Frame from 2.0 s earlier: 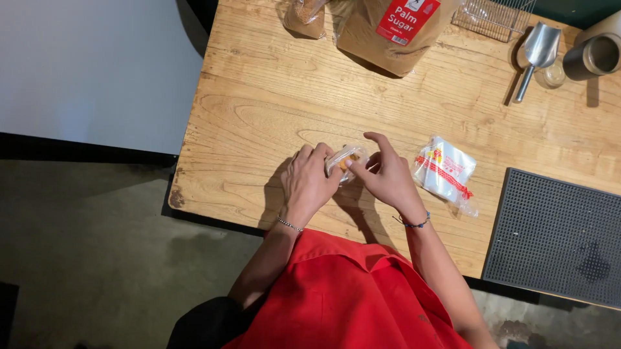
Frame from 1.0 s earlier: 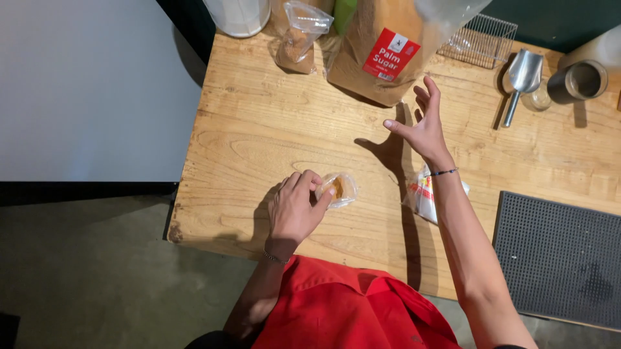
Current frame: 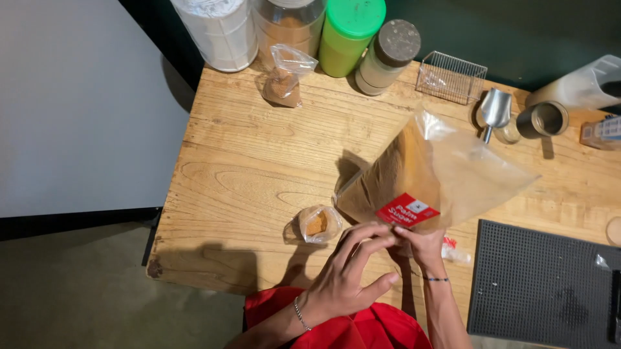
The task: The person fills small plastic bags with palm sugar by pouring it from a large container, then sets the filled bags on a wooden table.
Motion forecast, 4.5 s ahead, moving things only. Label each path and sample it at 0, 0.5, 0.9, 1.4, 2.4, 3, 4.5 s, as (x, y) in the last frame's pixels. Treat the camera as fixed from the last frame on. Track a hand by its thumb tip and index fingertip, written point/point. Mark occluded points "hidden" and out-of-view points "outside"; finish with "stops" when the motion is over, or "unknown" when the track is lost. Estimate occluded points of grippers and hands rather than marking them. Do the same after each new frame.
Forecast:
large palm sugar bag with red label: (417, 179) (432, 288) (398, 287) (381, 285) stops
left hand: (396, 273)/(392, 240) (411, 323)/(412, 289) (383, 312)/(388, 277) (371, 304)/(375, 260) (369, 303)/(375, 255) (371, 305)/(380, 259) (376, 302)/(388, 266)
right hand: (395, 228)/(413, 207) (451, 334)/(465, 334) (444, 329)/(440, 299) (457, 329)/(454, 305) (461, 337)/(459, 302) (466, 343)/(465, 309) (472, 345)/(473, 317)

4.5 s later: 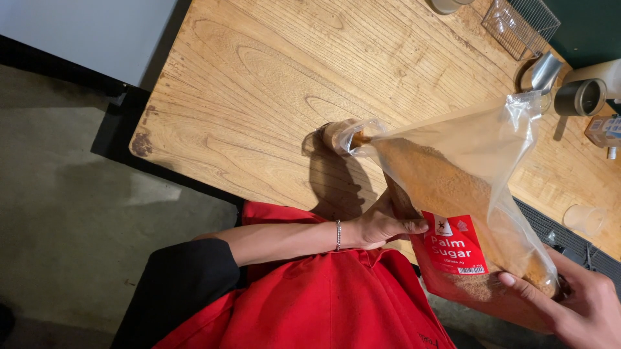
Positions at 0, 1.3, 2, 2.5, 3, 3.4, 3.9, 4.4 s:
small clear plastic bag: (348, 138) (348, 138) (348, 138) (348, 138) (348, 138) (348, 138) (354, 107) (353, 110)
large palm sugar bag with red label: (458, 206) (455, 208) (499, 202) (611, 151) (505, 140) (509, 68) outside outside
left hand: (424, 227)/(435, 196) (427, 227)/(434, 192) (455, 228)/(433, 162) (527, 167)/(542, 102) (394, 24)/(359, 58) (381, 44)/(360, 67) (382, 53)/(378, 58) (383, 59)/(385, 63)
right hand: (506, 279)/(507, 257) (491, 270)/(491, 246) (463, 238)/(461, 212) (457, 157)/(462, 142) (453, 150)/(456, 140) (473, 93)/(476, 88) (477, 28)/(474, 24) (397, 73)/(391, 85)

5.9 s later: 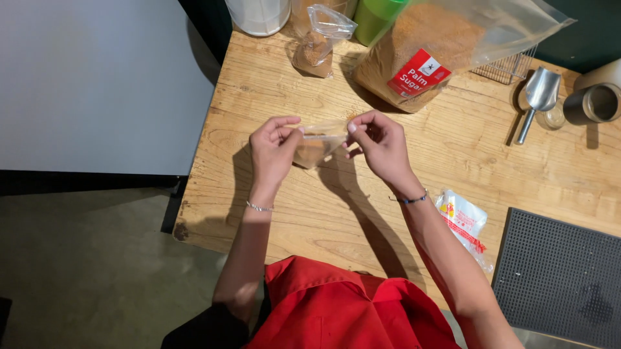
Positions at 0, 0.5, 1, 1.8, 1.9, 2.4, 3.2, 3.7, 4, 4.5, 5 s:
small clear plastic bag: (317, 147) (308, 73) (308, 80) stops
pack of plastic bags with red stripe: (463, 224) (463, 224) (463, 224) (460, 231) (456, 235) (449, 231) (439, 227) (429, 219) (417, 219) (418, 218) (423, 215)
small clear plastic bag: hidden hidden hidden hidden hidden hidden hidden hidden hidden (456, 255) (578, 268)
left hand: (303, 133)/(301, 119) (293, 39)/(282, 26) (370, 187)/(371, 176) (448, 230)/(438, 208) (438, 227)/(435, 217) (434, 262)/(469, 237) (419, 246)/(451, 227) (416, 232)/(448, 222) (427, 244)/(460, 238) (421, 242)/(440, 231) (443, 280)/(458, 210)
right hand: (349, 125)/(349, 126) (355, 42)/(359, 27) (442, 218)/(443, 213) (476, 255)/(474, 254) (476, 258)/(472, 257) (442, 260)/(448, 250) (435, 260)/(433, 265) (422, 244)/(419, 239) (419, 246)/(417, 247) (469, 261)/(473, 266) outside

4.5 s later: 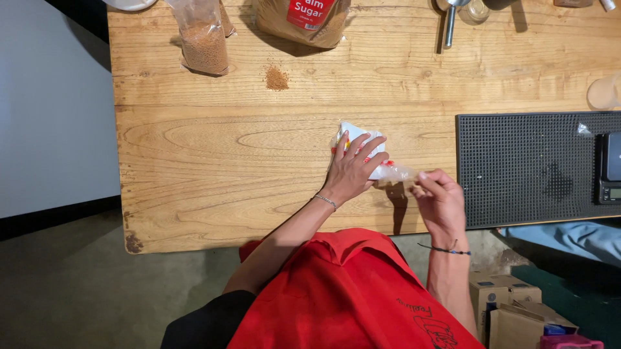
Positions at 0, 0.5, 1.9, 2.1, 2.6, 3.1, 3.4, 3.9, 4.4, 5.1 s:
small clear plastic bag: (406, 175) (500, 144) (312, 178) (291, 166) (309, 178) (321, 184) (322, 195) (314, 174) (314, 158) (313, 146)
left hand: (373, 174)/(385, 158) (392, 203)/(391, 129) (299, 162)/(308, 182) (251, 156)/(284, 157) (287, 163)/(299, 177) (310, 184)/(285, 149) (304, 179)/(305, 149) (301, 179)/(293, 147) (304, 170)/(313, 169) (304, 165)/(311, 164)
right hand: (419, 176)/(423, 180) (581, 179)/(567, 173) (332, 183)/(338, 189) (362, 162)/(365, 162) (323, 183)/(328, 173) (356, 184)/(340, 147) (348, 182)/(338, 148) (347, 175)/(327, 174) (345, 163)/(335, 167) (337, 159)/(323, 163)

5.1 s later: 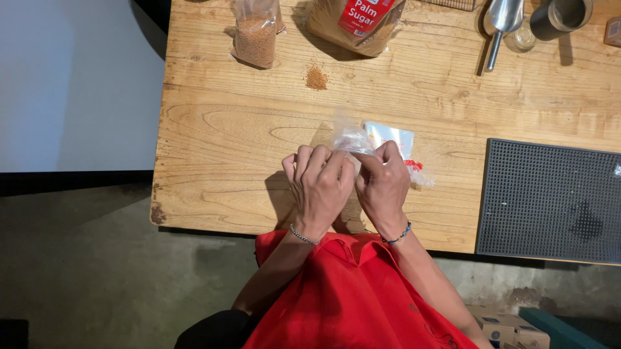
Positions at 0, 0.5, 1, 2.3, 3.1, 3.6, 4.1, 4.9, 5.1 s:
large palm sugar bag with red label: (355, 21) (355, 21) (355, 21) (355, 21) outside outside outside (426, 180) (415, 199)
small clear plastic bag: (349, 142) (347, 136) (327, 135) (348, 161) (280, 123) (280, 110) (284, 115) (325, 148) (327, 160)
left hand: (339, 157)/(346, 158) (334, 155)/(348, 150) (332, 157)/(347, 131) (362, 171)/(340, 123) (285, 126)/(258, 91) (300, 121)/(252, 80) (307, 126)/(260, 83) (346, 162)/(318, 122) (349, 175)/(327, 136)
right hand: (369, 159)/(355, 161) (373, 155)/(358, 146) (350, 140)/(349, 127) (353, 180)/(345, 154) (354, 40)/outside (339, 29)/(352, 9) (365, 42)/(399, 5) (449, 238)/(458, 204) (447, 252)/(452, 206)

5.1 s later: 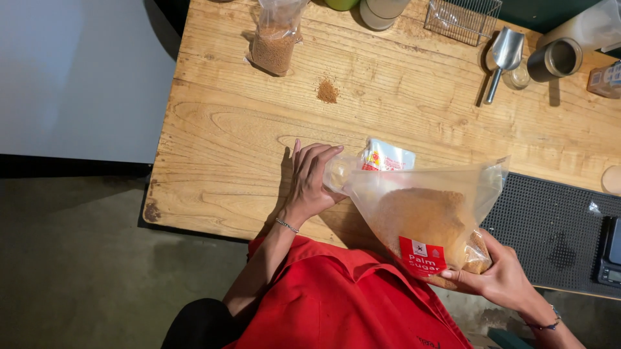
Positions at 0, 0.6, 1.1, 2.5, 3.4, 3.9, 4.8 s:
large palm sugar bag with red label: (425, 221) (415, 219) (418, 207) (418, 196) stops
left hand: (358, 191)/(340, 151) (346, 191)/(348, 161) (352, 185)/(351, 158) (346, 177)/(346, 150) (349, 177)/(346, 151) (355, 181)/(345, 150) (357, 181)/(343, 148)
right hand: (446, 274)/(452, 229) (445, 281)/(453, 245) (463, 272)/(476, 243) (507, 240)/(499, 232) (510, 233)/(503, 239) (514, 233)/(512, 248) (516, 239)/(507, 234)

